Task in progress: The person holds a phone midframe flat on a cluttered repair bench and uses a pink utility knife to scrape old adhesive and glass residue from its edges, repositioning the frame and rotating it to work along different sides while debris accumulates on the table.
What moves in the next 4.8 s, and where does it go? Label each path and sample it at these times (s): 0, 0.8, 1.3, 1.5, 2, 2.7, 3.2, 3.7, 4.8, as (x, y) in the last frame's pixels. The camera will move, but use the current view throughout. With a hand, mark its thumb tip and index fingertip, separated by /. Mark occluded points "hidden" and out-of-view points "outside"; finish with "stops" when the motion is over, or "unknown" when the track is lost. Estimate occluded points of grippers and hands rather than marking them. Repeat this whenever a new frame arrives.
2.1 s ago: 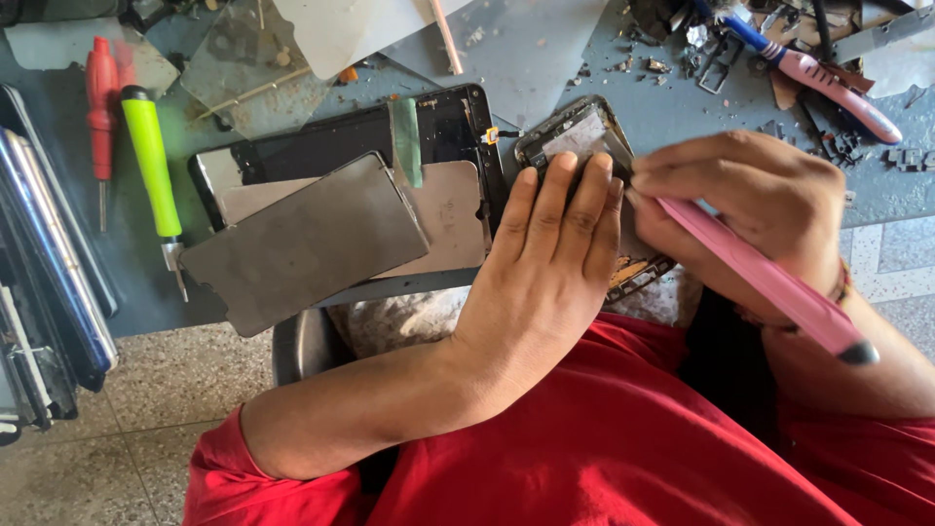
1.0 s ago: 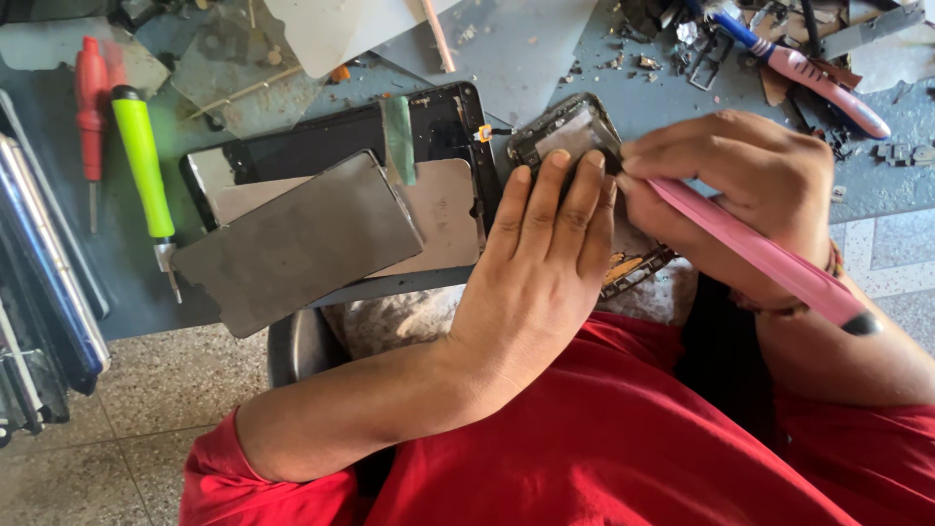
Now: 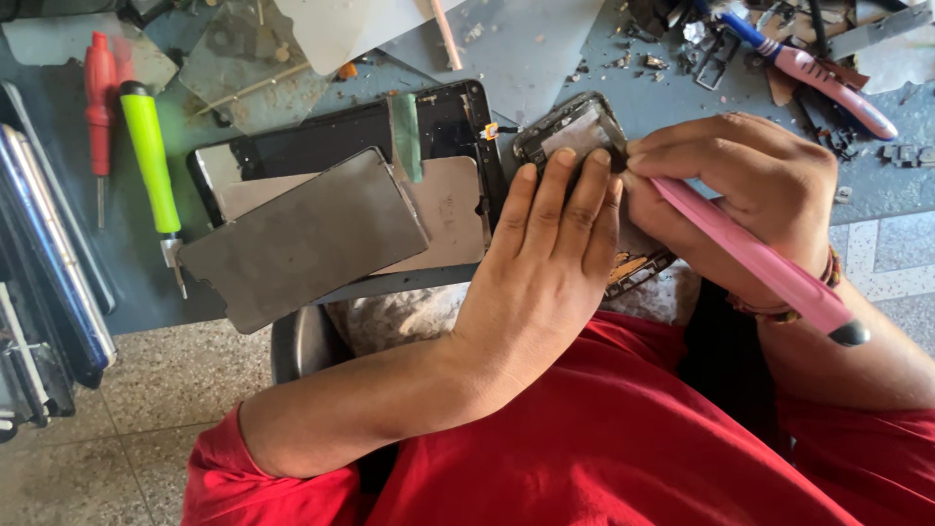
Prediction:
pink utility knife: (742, 248) (723, 244) (745, 270) (756, 265) (778, 260) (687, 292) (759, 219) (718, 246) (796, 321)
phone midframe with yellow adhesive: (589, 150) (589, 152) (595, 152) (595, 152) (594, 154) (615, 181) (651, 134) (649, 138) (659, 131)
left hand: (593, 243)/(601, 177) (596, 244)/(604, 176) (598, 247)/(607, 179) (600, 249)/(609, 180) (621, 257)/(622, 188) (580, 236)/(599, 160) (559, 225)/(582, 166) (563, 252)/(561, 234) (572, 269)/(581, 224)
right hand: (622, 172)/(642, 152) (624, 177)/(647, 162) (644, 186)/(664, 175) (642, 192)/(664, 177) (668, 192)/(690, 167) (628, 289)/(627, 232) (720, 184)/(699, 161) (657, 224)/(647, 192) (694, 254)/(716, 249)

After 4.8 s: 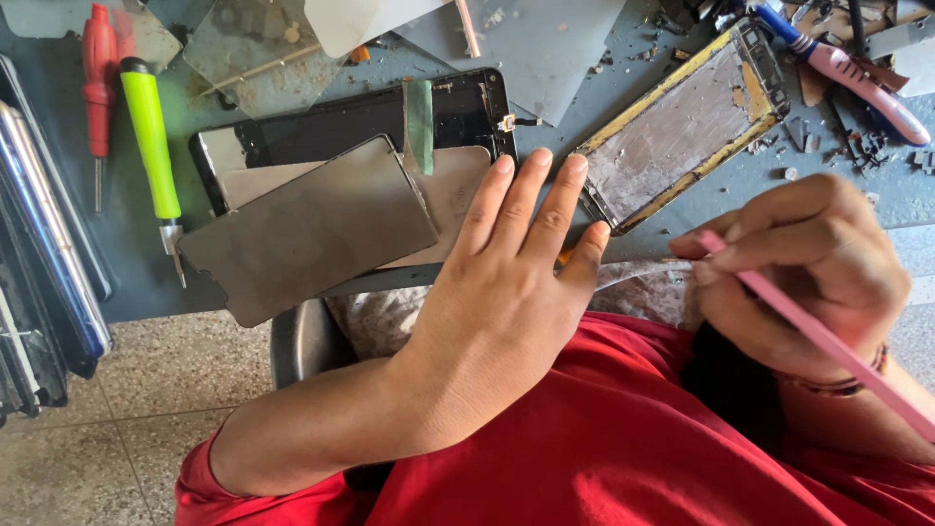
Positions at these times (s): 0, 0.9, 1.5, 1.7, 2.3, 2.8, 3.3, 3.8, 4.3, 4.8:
pink utility knife: (811, 329) (746, 300) (739, 301) (733, 326) (716, 333) (722, 314) (720, 309) (727, 310) (726, 308) (714, 312)
right hand: (707, 257)/(730, 253) (642, 251)/(668, 222) (641, 253)/(665, 230) (644, 268)/(654, 260) (636, 274)/(662, 280) (640, 266)/(654, 267) (640, 269)/(649, 263) (647, 272)/(653, 264) (642, 269)/(650, 259) (632, 268)/(643, 261)

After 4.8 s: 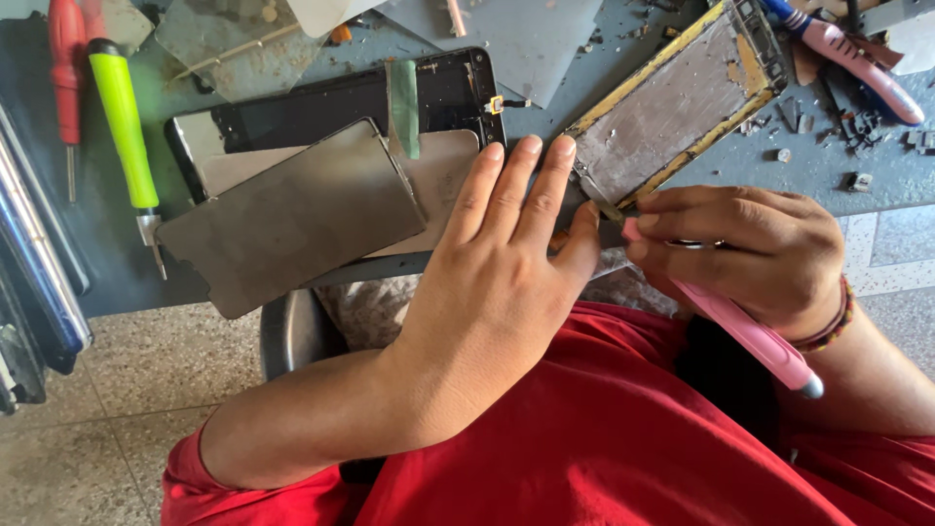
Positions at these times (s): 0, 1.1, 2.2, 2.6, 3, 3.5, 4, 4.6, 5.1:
pink utility knife: (707, 298) (707, 284) (767, 276) (784, 288) (779, 301) (774, 283) (789, 268) (790, 265) (796, 306)
right hand: (625, 255)/(637, 248) (628, 240)/(631, 227) (660, 231)/(687, 212) (678, 233)/(707, 224) (674, 241)/(709, 237) (671, 237)/(700, 229) (684, 236)/(710, 224) (685, 234)/(709, 219) (680, 257)/(700, 244)

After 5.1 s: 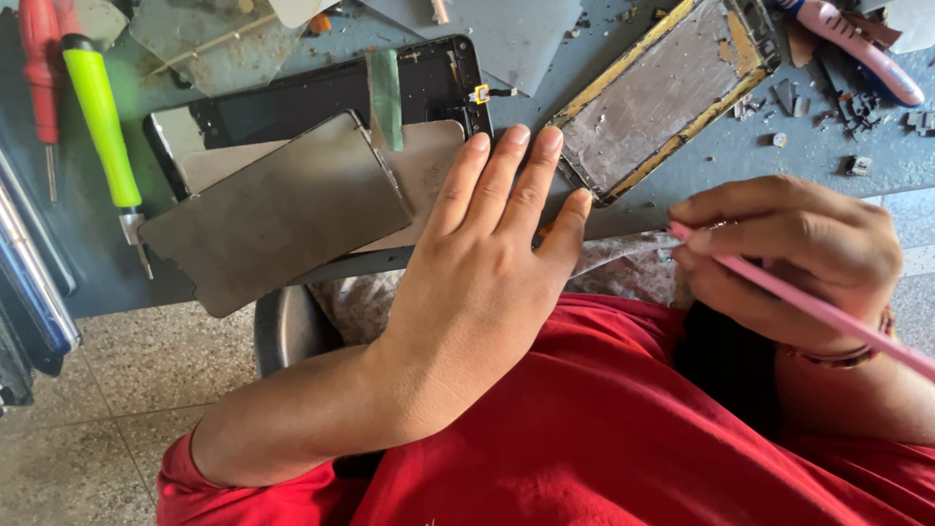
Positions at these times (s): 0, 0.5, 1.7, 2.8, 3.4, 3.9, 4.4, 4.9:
pink utility knife: (792, 295) (760, 305) (733, 312) (735, 308) (725, 306) (732, 307) (731, 300) (746, 310)
right hand: (675, 247)/(694, 233) (658, 266)/(668, 257) (641, 266)/(657, 261) (639, 264)/(654, 259) (634, 263)/(646, 257) (636, 263)/(648, 258) (637, 253)/(650, 248) (649, 263)/(662, 261)

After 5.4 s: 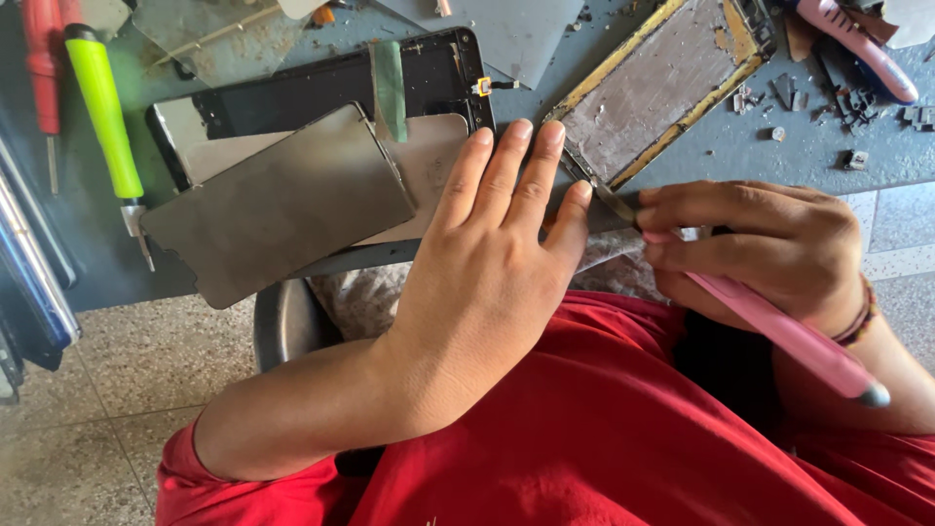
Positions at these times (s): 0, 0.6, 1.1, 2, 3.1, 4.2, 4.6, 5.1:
pink utility knife: (748, 307) (729, 291) (750, 291) (737, 284) (743, 277) (746, 273) (754, 278) (731, 276)
right hand: (642, 255)/(659, 255) (640, 245)/(656, 244) (654, 244)/(665, 239) (645, 240)/(655, 237) (645, 238)/(656, 234) (642, 237)/(651, 232) (640, 234)/(654, 231) (630, 231)/(643, 229)

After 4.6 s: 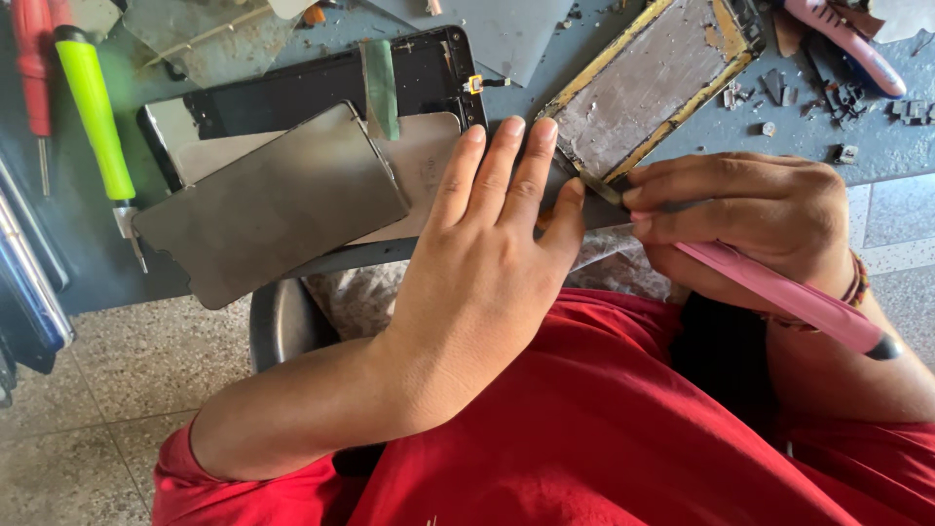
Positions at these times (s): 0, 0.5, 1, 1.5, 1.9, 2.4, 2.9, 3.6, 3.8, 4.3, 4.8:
pink utility knife: (748, 273) (725, 272) (730, 281) (735, 263) (731, 260) (728, 263) (706, 260) (724, 243) (705, 244) (702, 242) (769, 232)
right hand: (634, 231)/(648, 228) (625, 229)/(638, 226) (623, 226)/(634, 227) (628, 216)/(643, 206) (624, 231)/(638, 216) (620, 229)/(639, 223) (613, 221)/(628, 213) (611, 214)/(627, 209) (611, 214)/(625, 208) (611, 210)/(622, 206) (667, 162)/(667, 165)

